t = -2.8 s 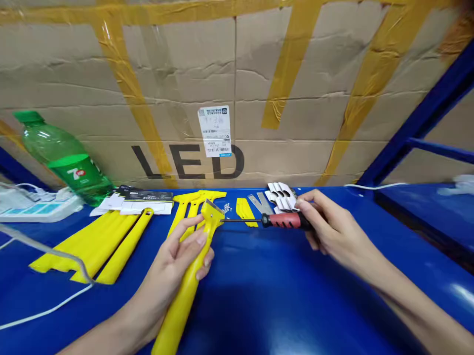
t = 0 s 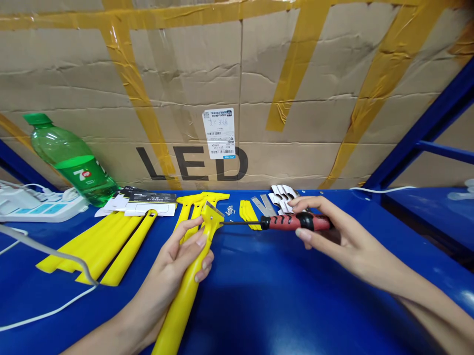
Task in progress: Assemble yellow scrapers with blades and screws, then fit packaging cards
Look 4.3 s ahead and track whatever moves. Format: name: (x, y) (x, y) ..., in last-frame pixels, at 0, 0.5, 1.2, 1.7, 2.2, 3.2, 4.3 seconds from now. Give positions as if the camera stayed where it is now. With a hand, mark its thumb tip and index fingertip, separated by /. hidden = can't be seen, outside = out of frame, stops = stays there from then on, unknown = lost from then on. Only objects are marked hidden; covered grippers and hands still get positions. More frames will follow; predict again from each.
right hand: (297, 225)/(295, 217) (290, 224)/(286, 223) (289, 221)/(284, 220) (291, 230)/(290, 218) (292, 237)/(290, 222) (293, 229)/(293, 218) (302, 221)/(295, 215)

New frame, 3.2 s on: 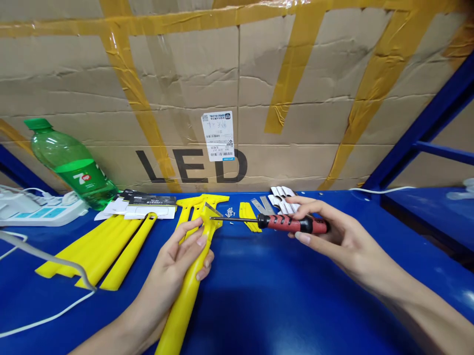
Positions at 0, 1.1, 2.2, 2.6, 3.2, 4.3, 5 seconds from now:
yellow scraper with fitted blade: (188, 282) (190, 287) (194, 291) (193, 293) (193, 285) (193, 288) (195, 289)
red and black screwdriver: (278, 222) (282, 227) (288, 226) (288, 228) (285, 226) (284, 226) (286, 231)
left hand: (211, 233)/(206, 222) (216, 236)/(208, 226) (220, 241)/(211, 229) (219, 241)/(212, 230) (215, 239)/(202, 218) (220, 244)/(205, 220) (222, 243)/(212, 222)
right hand: (292, 231)/(292, 220) (301, 224)/(294, 217) (311, 205)/(298, 217) (314, 209)/(301, 221) (303, 234)/(301, 220) (305, 218)/(302, 222) (309, 208)/(306, 225)

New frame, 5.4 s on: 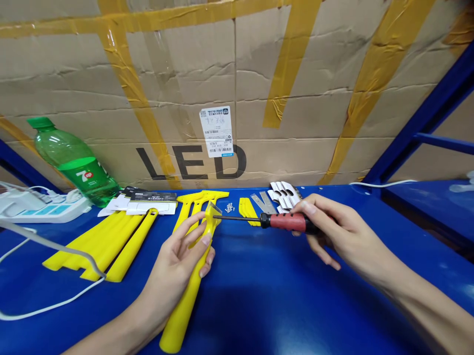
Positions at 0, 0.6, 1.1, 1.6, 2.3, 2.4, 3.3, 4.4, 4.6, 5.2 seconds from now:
yellow scraper with fitted blade: (193, 276) (191, 275) (192, 275) (194, 278) (187, 270) (182, 265) (226, 236) (216, 231) (225, 219) (223, 187)
red and black screwdriver: (280, 221) (278, 224) (283, 227) (283, 229) (275, 229) (283, 219) (286, 226) stops
black and white packaging card: (284, 194) (284, 194) (284, 194) (284, 194) (284, 194) (284, 194) (284, 194) (308, 187) (308, 183) (274, 209)
left hand: (219, 233)/(206, 214) (217, 232)/(206, 214) (219, 233)/(211, 213) (222, 234)/(213, 215) (211, 221)/(198, 199) (214, 221)/(191, 199) (257, 206)/(232, 186) (253, 203)/(251, 201) (245, 190)/(240, 177) (222, 167)/(216, 161)
right hand: (300, 202)/(295, 217) (286, 214)/(284, 226) (285, 231)/(274, 221) (285, 223)/(274, 227) (279, 226)/(268, 232) (289, 214)/(273, 211) (284, 236)/(274, 227) (317, 195)/(309, 188) (305, 189)/(316, 196) (277, 204)/(280, 224)

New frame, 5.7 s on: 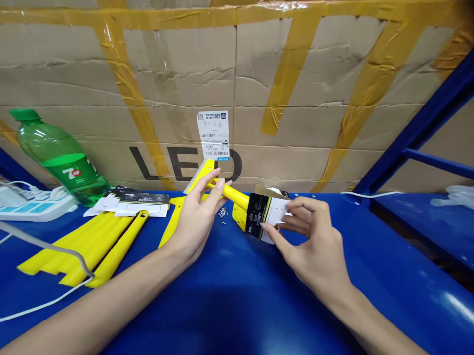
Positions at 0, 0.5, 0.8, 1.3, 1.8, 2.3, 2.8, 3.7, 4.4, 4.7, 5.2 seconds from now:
yellow scraper with fitted blade: (233, 195) (241, 202) (243, 205) (258, 219) (258, 219) (273, 244) (267, 262) (140, 222) (142, 248) (140, 251) (127, 258)
black and white packaging card: (267, 217) (266, 232) (269, 226) (263, 237) (266, 235) (266, 230) (259, 210) (153, 175) (134, 206) stops
left hand: (225, 180)/(225, 169) (234, 184)/(241, 170) (238, 191)/(237, 173) (245, 195)/(254, 178) (231, 185)/(229, 179) (246, 208)/(240, 202) (229, 175)/(241, 187) (138, 209)/(140, 197) (129, 227)/(141, 222) (135, 230)/(145, 227) (147, 220)/(152, 225)
right hand: (265, 225)/(286, 209) (256, 232)/(256, 210) (260, 232)/(260, 210) (266, 222)/(258, 211) (264, 228)/(261, 211) (261, 229)/(261, 208) (258, 199)/(260, 192) (161, 171)/(166, 170) (148, 204)/(147, 199) (157, 210)/(150, 205) (192, 202)/(190, 198)

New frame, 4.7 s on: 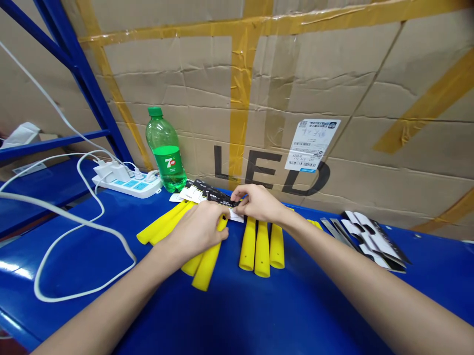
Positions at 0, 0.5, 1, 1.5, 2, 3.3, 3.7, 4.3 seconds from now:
yellow scraper handle: (277, 237) (277, 237) (283, 239) (310, 224) (325, 234) (298, 225) (301, 227) (312, 236)
left hand: (223, 226)/(228, 224) (238, 219)/(238, 225) (265, 225)/(265, 213) (323, 233)/(327, 212) (349, 250)/(338, 231) (313, 236)/(308, 224) (315, 237)/(310, 226) (323, 248)/(320, 240)
right hand: (238, 210)/(233, 203) (275, 210)/(275, 205) (281, 229)/(288, 230) (369, 213)/(353, 201) (398, 245)/(387, 229) (352, 230)/(338, 224) (346, 229)/(335, 220) (384, 252)/(377, 240)

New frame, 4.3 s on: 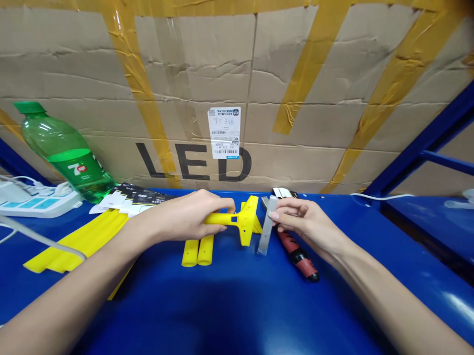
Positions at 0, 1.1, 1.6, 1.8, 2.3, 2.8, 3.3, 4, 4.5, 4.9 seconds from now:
steel scraper blade: (267, 225) (260, 231) (261, 231) (260, 231) (245, 218) (244, 220) (245, 221) (245, 222) (249, 227) (249, 227)
yellow plastic clamp plate: (256, 223) (256, 223) (256, 223) (256, 223) (256, 223) (256, 223) (255, 219) (258, 216) (284, 212) (265, 213)
left hand: (228, 228)/(231, 221) (236, 238)/(238, 226) (236, 237)/(239, 225) (234, 236)/(237, 225) (222, 224)/(226, 212) (221, 226)/(224, 215) (223, 226)/(225, 216) (222, 227)/(225, 216) (228, 231)/(229, 218) (228, 232)/(229, 220)
right hand: (268, 219)/(272, 210) (256, 217)/(264, 209) (257, 218)/(265, 200) (257, 214)/(263, 199) (261, 222)/(257, 211) (261, 223)/(254, 208) (262, 215)/(263, 219) (261, 220)/(257, 209) (275, 204)/(292, 209) (266, 217)/(270, 193)

